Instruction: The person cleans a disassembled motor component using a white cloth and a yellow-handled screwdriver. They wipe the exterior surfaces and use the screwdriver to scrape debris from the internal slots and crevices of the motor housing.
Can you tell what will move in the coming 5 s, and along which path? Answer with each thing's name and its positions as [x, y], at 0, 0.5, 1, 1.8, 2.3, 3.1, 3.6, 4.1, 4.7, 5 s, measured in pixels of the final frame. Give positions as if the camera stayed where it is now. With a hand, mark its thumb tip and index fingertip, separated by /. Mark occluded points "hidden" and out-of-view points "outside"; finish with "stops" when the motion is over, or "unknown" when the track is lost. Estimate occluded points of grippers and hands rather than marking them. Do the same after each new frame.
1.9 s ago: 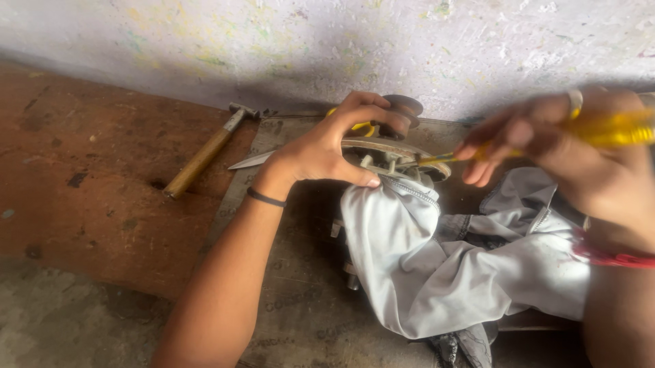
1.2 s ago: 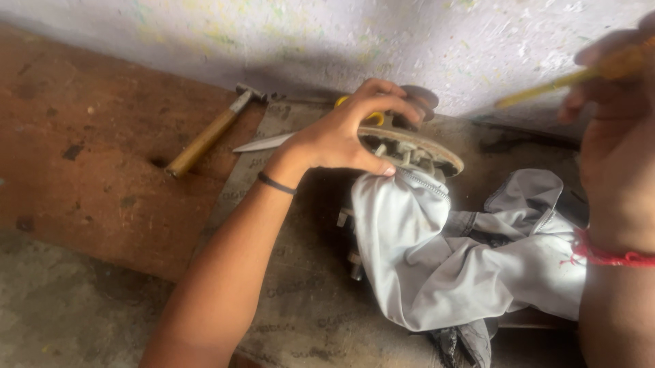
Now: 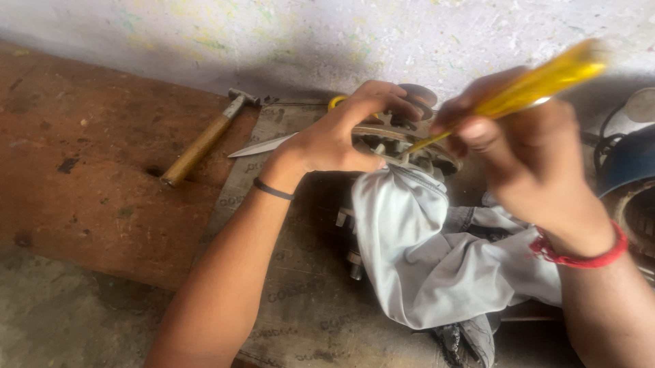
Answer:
yellow-handled screwdriver: [491, 108] [490, 89] [537, 125] [512, 156] [573, 143] [558, 123] [555, 137] [550, 126] [532, 138] [521, 146]
motor rotor assembly with end plate and pulley: [397, 162] [409, 177] [411, 182] [404, 175] [403, 175] [404, 178] [403, 180] [401, 178] [394, 173] [391, 163]
left hand: [378, 169]/[410, 120] [405, 129]/[401, 140] [407, 177]/[404, 141] [387, 158]/[391, 135] [386, 158]/[392, 136] [387, 159]/[397, 135] [389, 161]/[399, 135] [386, 160]/[397, 137] [372, 155]/[394, 135] [381, 174]/[400, 125]
right hand: [464, 117]/[458, 108] [465, 107]/[462, 128] [486, 153]/[484, 155] [457, 175]/[477, 179] [530, 136]/[518, 152] [508, 127]/[501, 139] [511, 146]/[498, 154] [515, 130]/[515, 128] [506, 147]/[490, 158] [477, 142]/[465, 149]

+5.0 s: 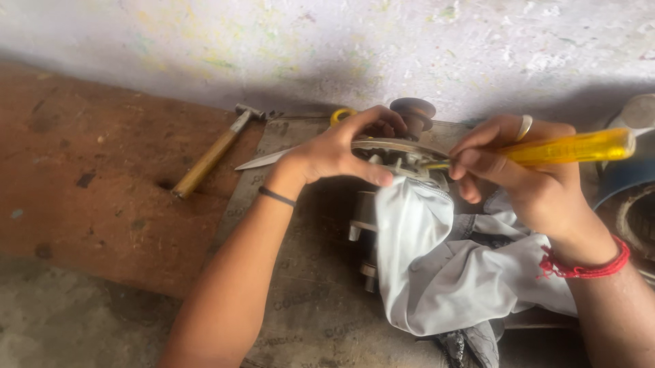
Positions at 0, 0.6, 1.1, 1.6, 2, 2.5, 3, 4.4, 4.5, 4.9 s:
yellow-handled screwdriver: [517, 155] [557, 145] [547, 160] [567, 135] [560, 142] [539, 138] [540, 143] [528, 135] [524, 134] [524, 145]
motor rotor assembly with end plate and pulley: [394, 172] [410, 188] stops
left hand: [385, 182]/[403, 135] [387, 186]/[407, 146] [382, 186]/[404, 146] [391, 186]/[407, 150] [401, 184]/[406, 150] [400, 184]/[405, 149] [400, 186]/[406, 149] [397, 182]/[404, 147] stops
right hand: [476, 152]/[464, 158] [522, 141]/[506, 151] [596, 123]/[575, 133] [554, 135]/[541, 136] [576, 118]/[560, 120] [498, 125]/[490, 123] [499, 124]/[489, 127] [487, 125]/[485, 130] [485, 124]/[482, 129] [477, 133]/[475, 130]

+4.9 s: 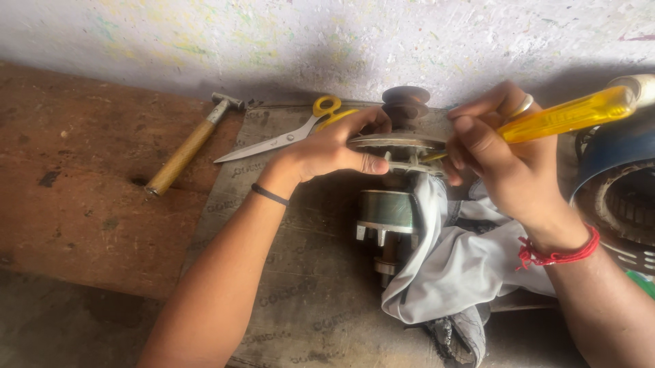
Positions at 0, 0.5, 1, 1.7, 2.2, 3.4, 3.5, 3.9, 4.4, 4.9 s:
yellow-handled screwdriver: [512, 134] [531, 127] [519, 131] [565, 135] [573, 227] [562, 226] [559, 252] [537, 205] [524, 229] [508, 195]
left hand: [385, 173]/[392, 138] [384, 172]/[394, 136] [380, 170]/[391, 136] [381, 171]/[391, 137] [407, 183]/[401, 135] [401, 155]/[388, 144] [399, 155]/[386, 144] [394, 153]/[384, 145] [387, 153]/[383, 146] [381, 152]/[379, 144]
right hand: [464, 122]/[461, 120] [493, 109]/[485, 114] [466, 132]/[457, 127] [556, 113]/[538, 117] [587, 200]/[545, 200] [541, 195]/[519, 201] [536, 218]/[538, 207] [522, 184]/[497, 202] [507, 192]/[484, 206] [499, 169]/[474, 183]

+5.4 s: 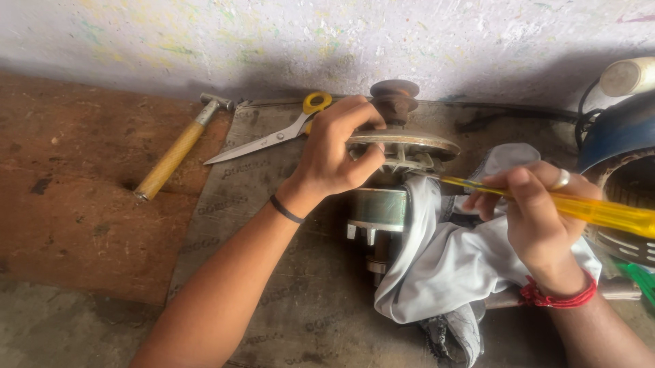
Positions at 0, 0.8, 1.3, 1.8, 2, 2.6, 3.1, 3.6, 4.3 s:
yellow-handled screwdriver: [532, 198] [504, 185] [560, 196] [532, 202] [530, 191] [534, 208] [542, 220] [512, 193] [446, 215]
right hand: [523, 176]/[498, 200] [492, 163]/[467, 174] [567, 179]/[537, 197] [518, 180]/[489, 194] [516, 169]/[488, 184] [510, 183]/[485, 195] [533, 199]/[508, 199] [493, 172]/[468, 181] [437, 218]/[445, 196]

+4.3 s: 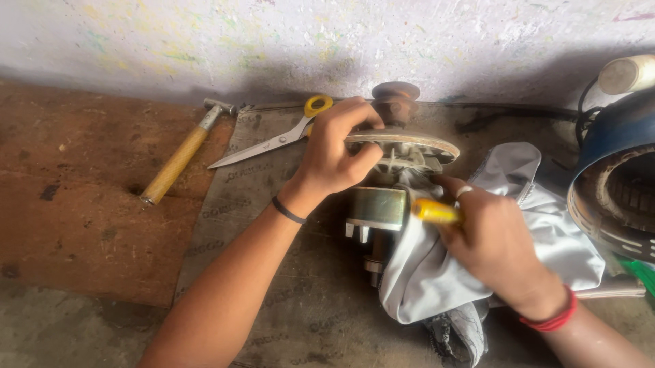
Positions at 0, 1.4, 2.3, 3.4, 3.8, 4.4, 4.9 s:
yellow-handled screwdriver: [445, 214] [548, 178] [480, 231] [496, 205] [491, 212] [494, 204] [488, 220]
white cloth: [455, 261] [479, 265] stops
motor rotor assembly with end plate and pulley: [387, 174] [364, 176] stops
left hand: [372, 144]/[371, 137] [335, 142]/[355, 130] [369, 169]/[380, 128] stops
right hand: [437, 217]/[443, 195] [599, 191]/[576, 197] [450, 223]/[461, 210] [463, 195]/[457, 189] [460, 203]/[453, 196] [466, 196]/[460, 188] [459, 207]/[461, 204]

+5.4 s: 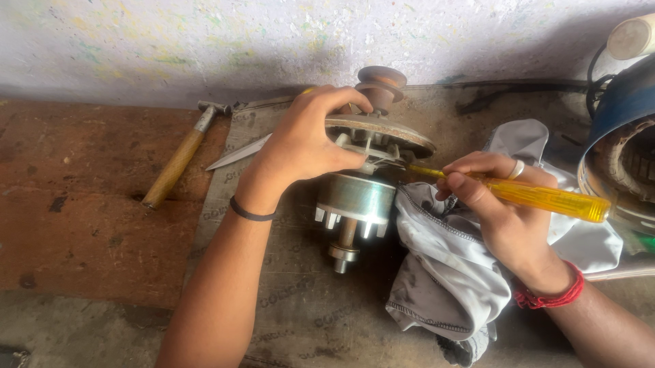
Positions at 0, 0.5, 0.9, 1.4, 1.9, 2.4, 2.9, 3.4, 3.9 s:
yellow-handled screwdriver: [489, 187] [486, 185] [485, 182] [473, 185] [476, 187] [494, 186] [548, 187] [554, 130] [544, 147]
left hand: [360, 158]/[366, 117] [363, 157]/[367, 116] [349, 166]/[369, 105] [357, 167]/[355, 157] [370, 152]/[374, 161] [350, 137]/[343, 145] [325, 111]/[323, 114] [298, 91]/[306, 96] [299, 94]/[309, 102]
right hand: [456, 180]/[450, 175] [460, 178]/[452, 172] [467, 171]/[457, 168] [463, 175]/[452, 173] [468, 176]/[457, 174] [485, 177]/[482, 178] [533, 176]/[532, 178] [531, 112]/[525, 105] [505, 140]/[507, 140]

